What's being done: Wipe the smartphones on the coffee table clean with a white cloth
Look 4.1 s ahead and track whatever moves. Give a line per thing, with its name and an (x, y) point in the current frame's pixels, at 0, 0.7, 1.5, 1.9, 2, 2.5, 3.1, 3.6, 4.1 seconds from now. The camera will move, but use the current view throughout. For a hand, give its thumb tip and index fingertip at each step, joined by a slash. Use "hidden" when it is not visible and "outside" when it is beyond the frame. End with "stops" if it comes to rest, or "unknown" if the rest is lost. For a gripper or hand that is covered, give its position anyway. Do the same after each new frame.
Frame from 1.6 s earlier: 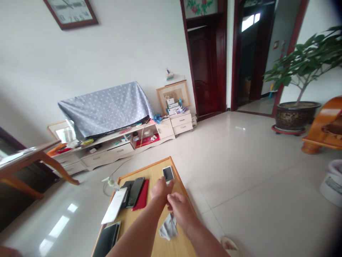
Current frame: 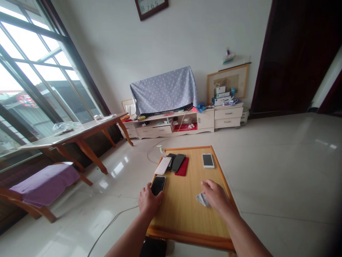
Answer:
black smartphone with white label: (157, 188) (164, 183) (174, 185) (179, 187) (183, 186) (191, 188) (185, 191) (185, 188) (186, 184)
white cloth: (203, 199) (203, 199) (199, 197) (204, 187) (207, 187) (205, 186) (199, 188) (194, 182) (192, 181)
left hand: (161, 191)/(151, 184) (159, 179)/(168, 179) (169, 183)/(181, 183) (175, 182)/(184, 185) (183, 187)/(182, 186) (191, 198)/(187, 183) (181, 204)/(174, 189) (182, 200)/(179, 187) (184, 195)/(178, 183)
right hand: (203, 182)/(206, 192) (204, 184)/(206, 189) (202, 194)/(203, 194) (204, 187)/(206, 190) (206, 182)/(207, 186) (207, 179)/(208, 180) (200, 181)/(200, 183) (200, 180)/(198, 176) (189, 186)/(189, 180)

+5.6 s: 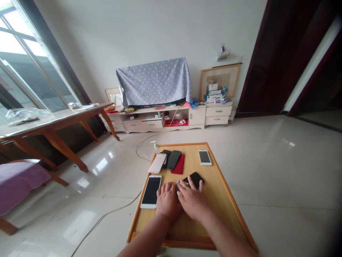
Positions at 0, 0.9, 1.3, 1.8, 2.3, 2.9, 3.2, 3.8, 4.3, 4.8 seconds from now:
white cloth: (179, 183) (180, 191) (183, 191) (191, 185) (196, 178) (194, 178) (192, 180) (190, 181) (186, 181) (188, 177)
right hand: (182, 188)/(180, 181) (183, 193)/(179, 189) (187, 192)/(183, 190) (194, 187)/(191, 184) (194, 184)/(193, 179) (192, 184)/(191, 176) (189, 188)/(190, 179) (190, 187)/(187, 181) (188, 186)/(185, 179) (188, 182)/(186, 176)

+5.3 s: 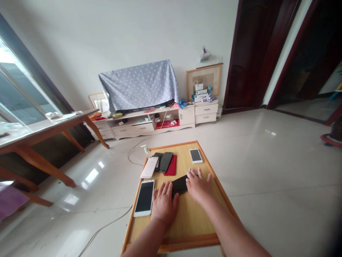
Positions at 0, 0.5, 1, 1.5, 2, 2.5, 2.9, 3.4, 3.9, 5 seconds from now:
white cloth: (190, 172) (193, 174) (196, 177) (192, 184) (184, 186) (181, 183) (180, 181) (186, 184) (185, 187) hidden
right hand: (186, 180)/(186, 174) (191, 183)/(189, 176) (194, 189)/(191, 180) (188, 195)/(185, 186) (182, 196)/(179, 186) (181, 192)/(177, 184) (179, 190)/(175, 182) (186, 197)/(179, 191) (189, 188)/(185, 188) (193, 180)/(192, 181)

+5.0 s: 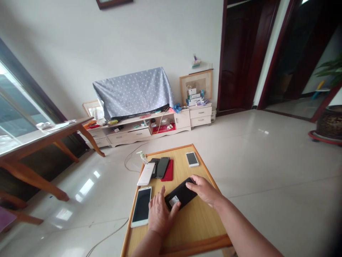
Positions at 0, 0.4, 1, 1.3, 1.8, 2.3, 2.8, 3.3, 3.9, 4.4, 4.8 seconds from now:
white cloth: hidden hidden (188, 183) (185, 187) (187, 192) (184, 195) (187, 188) (182, 188) (189, 178) (190, 175) (194, 177)
left hand: (175, 202)/(164, 188) (180, 209)/(171, 193) (178, 208)/(170, 194) (181, 209)/(171, 194) (181, 207)/(172, 192) (179, 206)/(172, 193) stops
right hand: (188, 184)/(188, 185) (186, 181)/(188, 183) (190, 182)/(189, 182) (187, 187)/(186, 188) (191, 183)/(188, 175) (183, 201)/(180, 192) (186, 192)/(185, 183) (180, 195)/(180, 187) (180, 189)/(181, 182) (182, 185)/(183, 178) (186, 187)/(187, 181)

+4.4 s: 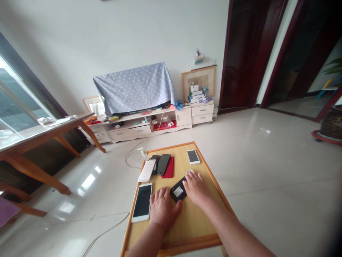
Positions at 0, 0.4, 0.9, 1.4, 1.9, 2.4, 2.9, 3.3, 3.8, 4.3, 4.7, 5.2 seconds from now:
white cloth: (191, 172) (195, 174) (194, 178) (194, 181) (182, 185) (176, 186) (175, 185) (182, 186) (180, 188) (179, 182) (177, 181) (184, 184)
right hand: (182, 182)/(184, 175) (187, 184)/(188, 178) (189, 189)/(190, 181) (188, 194)/(188, 185) (179, 196)/(178, 188) (175, 194)/(173, 187) (175, 194)/(173, 185) (181, 194)/(180, 186) (180, 197)/(178, 189) (178, 191)/(176, 183) (177, 190)/(175, 182) (183, 195)/(181, 187)

